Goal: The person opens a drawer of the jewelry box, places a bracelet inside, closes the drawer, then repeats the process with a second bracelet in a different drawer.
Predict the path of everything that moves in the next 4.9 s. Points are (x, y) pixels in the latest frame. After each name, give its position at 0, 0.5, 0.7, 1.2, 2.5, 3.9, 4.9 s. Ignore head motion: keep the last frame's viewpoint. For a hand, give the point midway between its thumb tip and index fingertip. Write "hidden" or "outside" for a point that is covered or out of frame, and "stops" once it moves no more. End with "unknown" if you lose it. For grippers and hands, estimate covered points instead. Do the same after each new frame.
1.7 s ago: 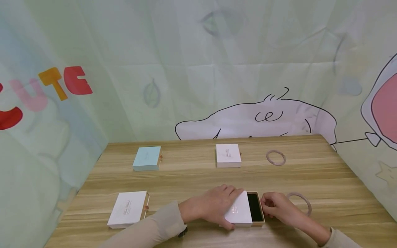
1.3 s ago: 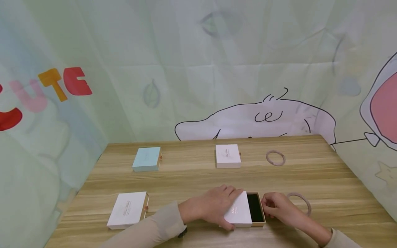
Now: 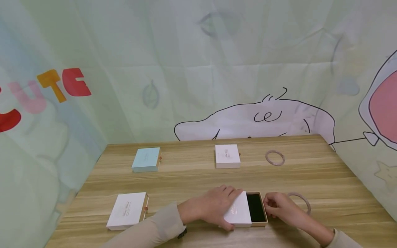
right hand: (255, 207) (256, 207) (257, 207) (259, 207) (264, 207) (267, 206) (271, 197)

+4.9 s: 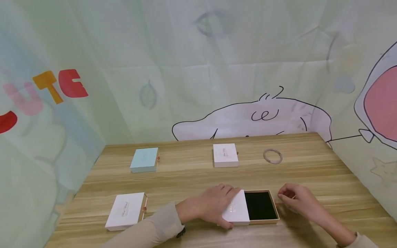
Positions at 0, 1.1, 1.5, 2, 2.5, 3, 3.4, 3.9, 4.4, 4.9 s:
pale purple bangle bracelet: (296, 202) (296, 202) (295, 201) (294, 201) (294, 201) (294, 200) (293, 198) (293, 196) (293, 194) (288, 193)
right hand: (269, 195) (274, 190) (276, 195) (277, 199) (277, 200) (277, 200) (278, 197) (277, 195) (275, 192) (272, 190)

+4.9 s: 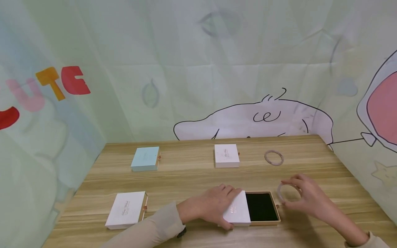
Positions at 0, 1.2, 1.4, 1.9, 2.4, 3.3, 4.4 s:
pale purple bangle bracelet: (290, 194) (273, 198) (271, 198) (266, 200) (261, 203) (259, 204) (259, 206)
right hand: (273, 191) (257, 194) (255, 196) (249, 199) (244, 201) (243, 204) (243, 205)

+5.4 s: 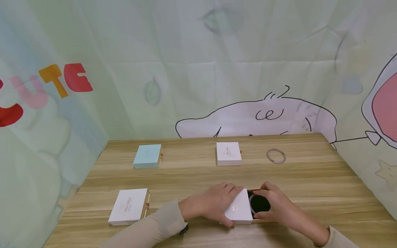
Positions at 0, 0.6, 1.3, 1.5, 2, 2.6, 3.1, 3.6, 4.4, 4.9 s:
right hand: (245, 203) (250, 193) (262, 186) (265, 187) (268, 195) (267, 202) stops

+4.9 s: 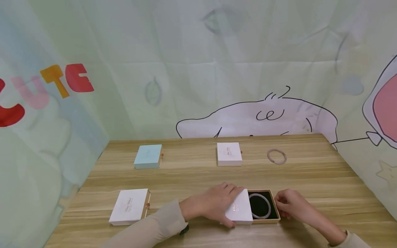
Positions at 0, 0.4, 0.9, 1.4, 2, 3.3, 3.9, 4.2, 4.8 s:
black-lined drawer of white jewelry box: (263, 206) (263, 206) (261, 207) (260, 206) (259, 207) (257, 207) (255, 207) (254, 207) (252, 207)
right hand: (266, 204) (265, 205) (262, 205) (260, 205) (258, 205) (254, 205) (251, 205) (249, 205) (246, 204)

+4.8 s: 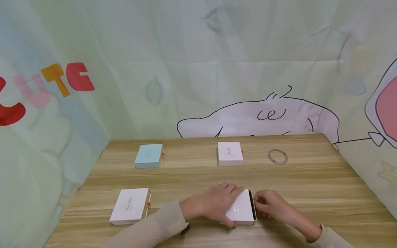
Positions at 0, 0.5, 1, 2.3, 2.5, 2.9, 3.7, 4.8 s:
left hand: (234, 205) (233, 205) (233, 205) (234, 179) (234, 175) (231, 166) (229, 154) (229, 152)
right hand: (246, 204) (242, 204) (242, 204) (242, 180) (242, 172) (241, 161) (237, 150) (234, 153)

